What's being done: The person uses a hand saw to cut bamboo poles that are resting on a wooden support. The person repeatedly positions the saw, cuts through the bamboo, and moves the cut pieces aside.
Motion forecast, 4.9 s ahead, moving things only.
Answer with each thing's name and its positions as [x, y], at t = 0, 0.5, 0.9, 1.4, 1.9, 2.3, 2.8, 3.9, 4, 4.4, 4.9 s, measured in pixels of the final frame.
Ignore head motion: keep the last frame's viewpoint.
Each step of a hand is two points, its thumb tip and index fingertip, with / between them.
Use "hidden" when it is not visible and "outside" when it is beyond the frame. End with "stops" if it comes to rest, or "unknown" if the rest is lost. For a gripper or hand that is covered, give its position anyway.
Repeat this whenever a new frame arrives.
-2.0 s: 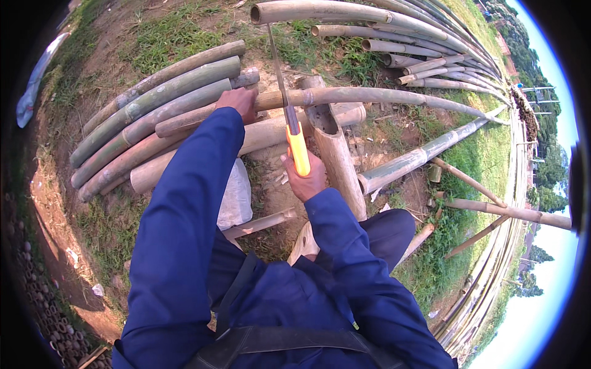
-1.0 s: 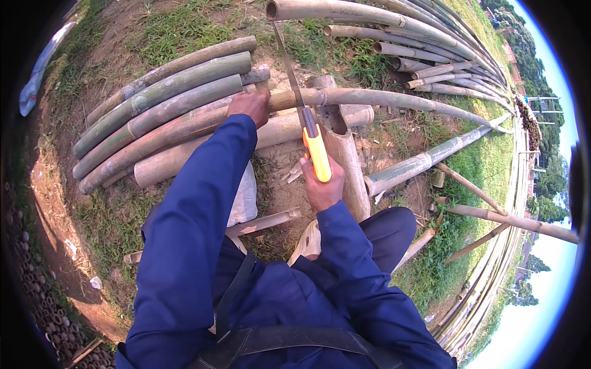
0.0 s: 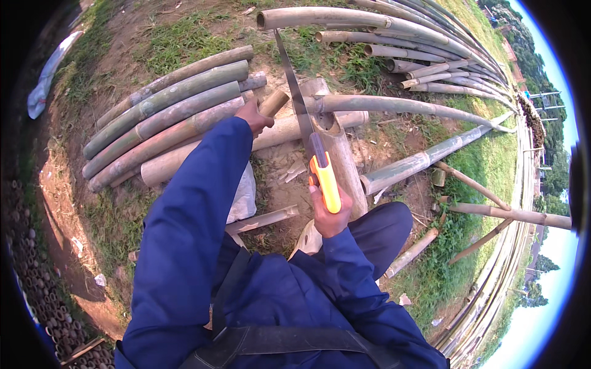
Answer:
hand saw with orange handle: [309, 134] [305, 130] [310, 161] [303, 131] [311, 186] [287, 149] [278, 145] [275, 152] [275, 152] [290, 173] [297, 178]
long bamboo pole: [406, 105] [406, 105] [406, 105] [406, 105] [406, 105] [406, 105] [406, 105] [406, 105] [406, 105] [461, 141] [453, 127]
short tan bamboo piece: [266, 111] [267, 133] [258, 138] [257, 156] [235, 155] [207, 74] [252, 109] [406, 249] stops
left hand: [274, 123]/[265, 116] [282, 119]/[273, 121] [273, 120]/[261, 121] [279, 126]/[269, 128] [253, 105]/[249, 114] [229, 86]/[213, 66] [262, 78]/[245, 66] [250, 123]/[238, 109] [253, 124]/[241, 109] [330, 133]/[332, 108] [342, 127]/[338, 112]
right hand: [313, 186]/[317, 174] [301, 184]/[306, 175] [310, 212]/[315, 209] [302, 180]/[306, 171] [318, 244]/[320, 236] [294, 208]/[298, 206] [296, 196]/[311, 172] [422, 225]/[438, 223] [395, 198]/[406, 190] [268, 215]/[270, 200] [275, 209]/[278, 195]

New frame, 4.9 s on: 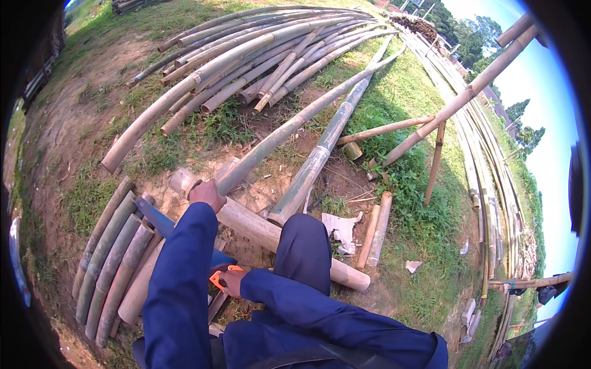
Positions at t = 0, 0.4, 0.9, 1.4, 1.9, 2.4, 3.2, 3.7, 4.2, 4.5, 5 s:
hand saw with orange handle: [218, 258] [191, 251] [192, 251] [185, 262] [185, 262] [185, 262] [185, 262] [185, 262] [185, 262] [185, 262] [197, 256]
long bamboo pole: [300, 118] [241, 125] [212, 184] [201, 188] [201, 188] [201, 188] [201, 188] [201, 188] [253, 146] [252, 151] [253, 156]
split bamboo measuring stick: [217, 304] [217, 304] [217, 304] [204, 321] [208, 318] [214, 314] [121, 309] [139, 259] [141, 252] [147, 246] [154, 250]
left hand: [221, 196]/[211, 186] [142, 221]/[135, 208] [124, 286]/[113, 275] [108, 313]/[88, 309] [193, 353]/[190, 357] [191, 348]/[191, 351] [110, 315]/[116, 308] [131, 260]/[139, 258] [145, 250]/[140, 256] [180, 234]/[158, 215] [182, 236]/[172, 226]
right hand: [225, 290]/[222, 277] [236, 284]/[234, 277] [237, 289]/[232, 281] [222, 304]/[218, 295] [230, 290]/[227, 288] [232, 303]/[224, 298] [192, 275]/[168, 266] [223, 205]/[199, 194] [207, 195]/[194, 183] [204, 197]/[192, 185] [229, 274]/[225, 264]

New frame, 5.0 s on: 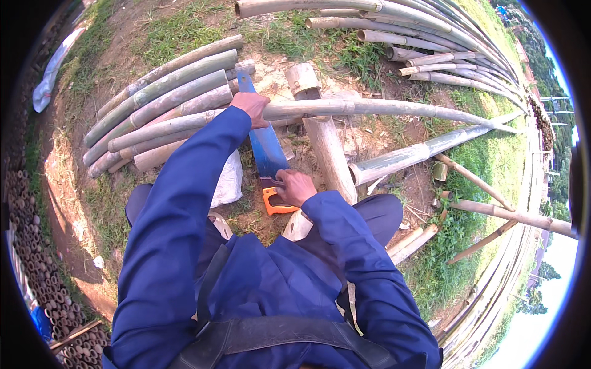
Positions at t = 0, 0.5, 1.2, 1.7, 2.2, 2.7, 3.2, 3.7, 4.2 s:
hand saw with orange handle: [266, 150] [268, 156] [269, 156] [312, 222] [388, 243] [323, 176] [321, 181] [328, 187] [311, 183]
long bamboo pole: [374, 106] [378, 107] [373, 112] [361, 83] [347, 110] [349, 112] [353, 116] stops
split bamboo measuring stick: [226, 116] [273, 110] [266, 116] [242, 88] [209, 128] [215, 127] [222, 126] [236, 123] [228, 127]
left hand: [264, 123]/[260, 106] [262, 124]/[257, 106] [263, 128]/[261, 115] [233, 100]/[234, 84] [200, 141]/[202, 118] [211, 148]/[210, 121] [236, 142]/[224, 119] [236, 146]/[231, 119] [225, 147]/[217, 132]
right hand: [279, 187]/[282, 176] [273, 207]/[275, 203] [277, 211]/[277, 205] [331, 273]/[337, 272] [390, 333]/[392, 332] [330, 227]/[334, 227] [344, 229]/[348, 228] [341, 231]/[346, 232] [322, 232]/[326, 231]

